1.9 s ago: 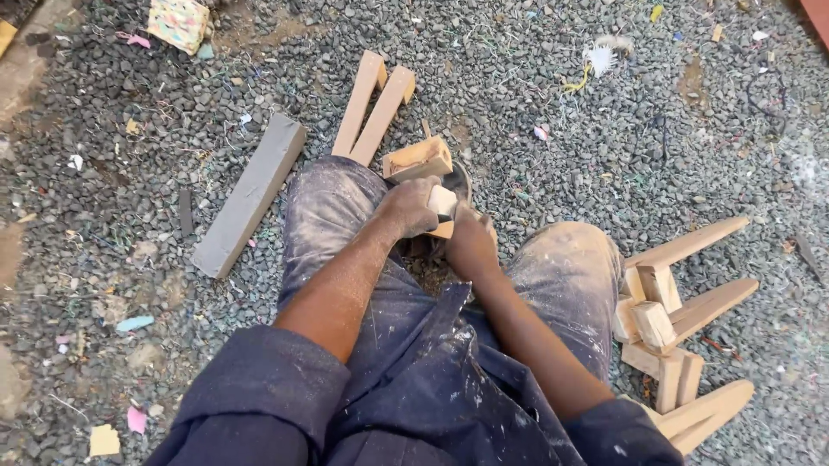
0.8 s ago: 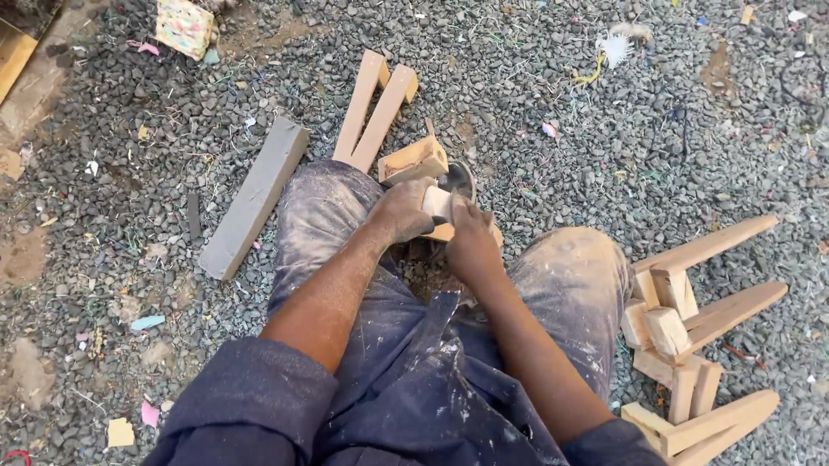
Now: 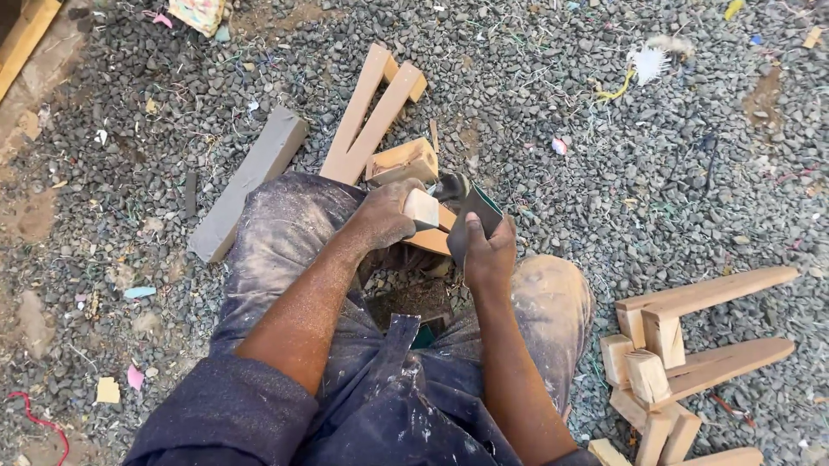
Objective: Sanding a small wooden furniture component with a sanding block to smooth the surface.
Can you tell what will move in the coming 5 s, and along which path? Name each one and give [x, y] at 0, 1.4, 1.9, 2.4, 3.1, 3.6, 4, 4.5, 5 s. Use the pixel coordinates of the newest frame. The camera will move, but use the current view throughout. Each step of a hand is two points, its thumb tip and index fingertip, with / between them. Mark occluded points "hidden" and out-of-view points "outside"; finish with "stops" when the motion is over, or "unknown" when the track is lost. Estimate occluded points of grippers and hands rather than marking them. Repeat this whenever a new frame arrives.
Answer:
wooden furniture leg component with two blocks: [417, 198] [414, 196] [438, 185] [452, 197] [454, 196] [453, 186] [441, 181] stops
folded green-backed sandpaper: [474, 223] [509, 246] [500, 247] [475, 245] [472, 198] [467, 193] [485, 238] [443, 236] [456, 231]
left hand: [409, 230]/[421, 193] [410, 199]/[424, 193] [433, 188]/[444, 180] [420, 225]/[455, 186] [428, 223]/[452, 195] [432, 218]/[454, 183] [417, 211]/[439, 178] [419, 215]/[432, 182] [428, 212]/[437, 184]
right hand: [471, 219]/[473, 223] [532, 221]/[533, 229] [519, 221]/[519, 225] [505, 208]/[491, 219] [499, 173]/[492, 192] [480, 172]/[479, 175] [506, 215]/[487, 232] [440, 250]/[452, 212] [445, 250]/[458, 219]

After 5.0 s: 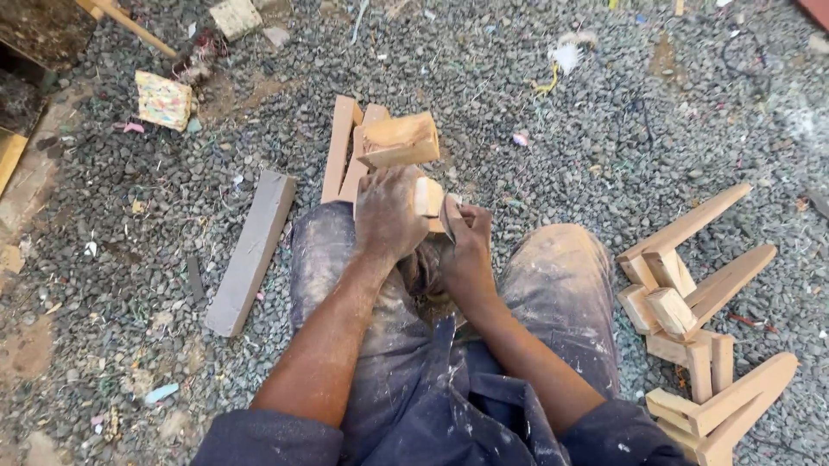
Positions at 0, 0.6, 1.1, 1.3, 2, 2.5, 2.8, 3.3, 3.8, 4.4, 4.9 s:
folded green-backed sandpaper: [448, 217] [437, 228] [437, 232] [433, 233] [432, 243] [430, 232] [445, 216] [443, 217] [445, 204] [445, 207] [446, 199]
left hand: [419, 211]/[419, 185] [432, 210]/[417, 186] [435, 211]/[416, 192] [428, 209]/[414, 191] [430, 219]/[417, 194] [430, 207]/[417, 193] [425, 222]/[415, 195] [422, 226]/[411, 198] [423, 225]/[415, 197] [420, 227]/[412, 194] [412, 236]/[411, 165]
right hand: [444, 237]/[447, 207] [428, 236]/[435, 197] [442, 240]/[435, 215] [433, 243]/[428, 210] [428, 251]/[426, 219] [434, 235]/[426, 208] [434, 227]/[438, 201] [445, 230]/[436, 198] [443, 207]/[430, 186] [439, 208]/[424, 192] [443, 207]/[426, 194]

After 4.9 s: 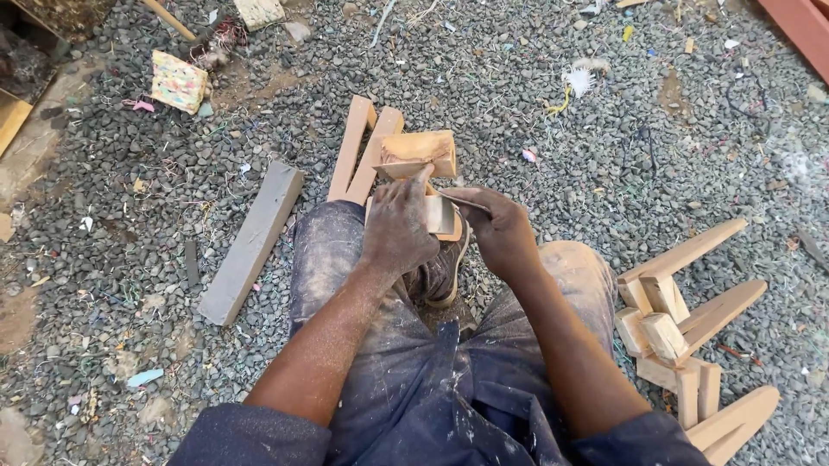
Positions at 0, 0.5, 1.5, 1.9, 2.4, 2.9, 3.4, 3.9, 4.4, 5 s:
folded green-backed sandpaper: [464, 202] [467, 209] [445, 253] [450, 251] [447, 253] [472, 245] [448, 240] [439, 247] [445, 233] [450, 214]
left hand: [423, 236]/[430, 165] [419, 237]/[431, 179] [424, 242]/[426, 205] [425, 238]/[423, 207] [433, 238]/[422, 206] [431, 240]/[420, 212] [423, 240]/[423, 212] [421, 238]/[422, 209] [422, 241]/[425, 211] [427, 235]/[423, 203]
right hand: [460, 209]/[444, 195] [462, 216]/[450, 204] [438, 219]/[451, 220] [450, 220]/[449, 232] [450, 220]/[450, 251] [473, 210]/[472, 228] [452, 196]/[458, 215] [420, 233]/[441, 209] [444, 189]/[449, 215] [448, 218]/[449, 212]

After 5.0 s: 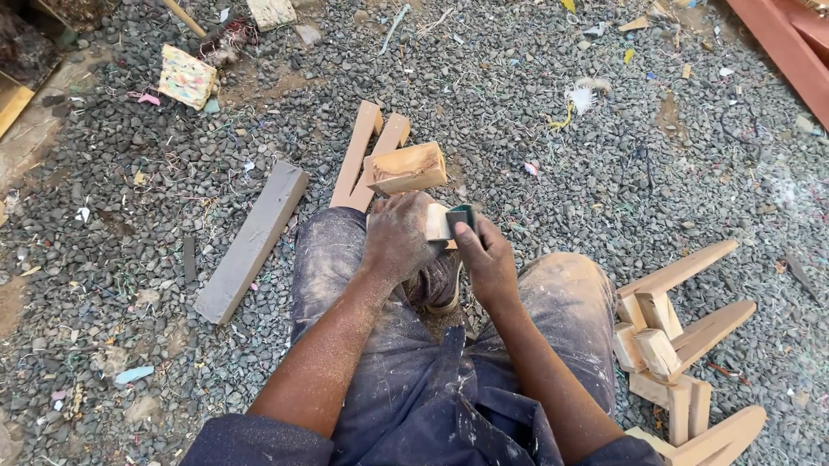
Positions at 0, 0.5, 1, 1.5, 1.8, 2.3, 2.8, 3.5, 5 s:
folded green-backed sandpaper: [460, 221] [468, 228] [457, 240] [458, 250] [460, 249] [457, 248] [456, 248] [457, 242] [455, 253]
right hand: [458, 225]/[458, 220] [451, 236]/[476, 208] [432, 248]/[460, 209] [446, 229]/[456, 230] [446, 231]/[462, 244] [442, 230]/[463, 243] [442, 229]/[460, 236] [446, 221]/[459, 228] [441, 235]/[457, 251]

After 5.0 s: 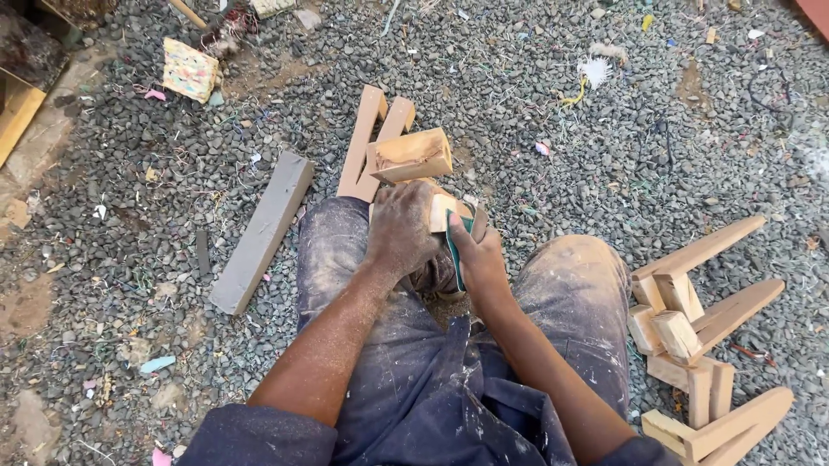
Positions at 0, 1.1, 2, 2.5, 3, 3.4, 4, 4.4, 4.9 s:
folded green-backed sandpaper: [459, 241] [457, 227] [457, 224] [453, 242] [454, 214] [462, 206] [471, 255] [474, 241] [468, 245]
right hand: [443, 223]/[461, 238] [447, 193]/[462, 207] [442, 191]/[464, 208] [431, 211]/[459, 219] [434, 191]/[472, 198] [432, 205]/[491, 180] [492, 217]/[472, 232] [473, 232]/[468, 212] [473, 222]/[451, 233]

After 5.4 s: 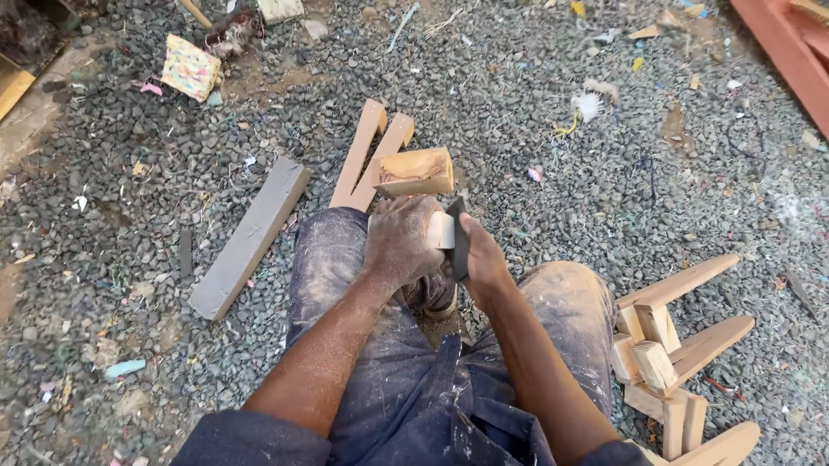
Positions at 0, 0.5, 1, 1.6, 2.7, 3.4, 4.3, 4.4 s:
folded green-backed sandpaper: [459, 238] [463, 230] [474, 239] [458, 245] [462, 239] [462, 240] [448, 252] [462, 242]
right hand: [466, 215]/[444, 226] [448, 233]/[461, 225] [462, 232]/[472, 224] [440, 225]/[455, 229] [453, 220]/[465, 231] [446, 219]/[464, 226] [444, 230]/[462, 233] [452, 219]/[470, 226]

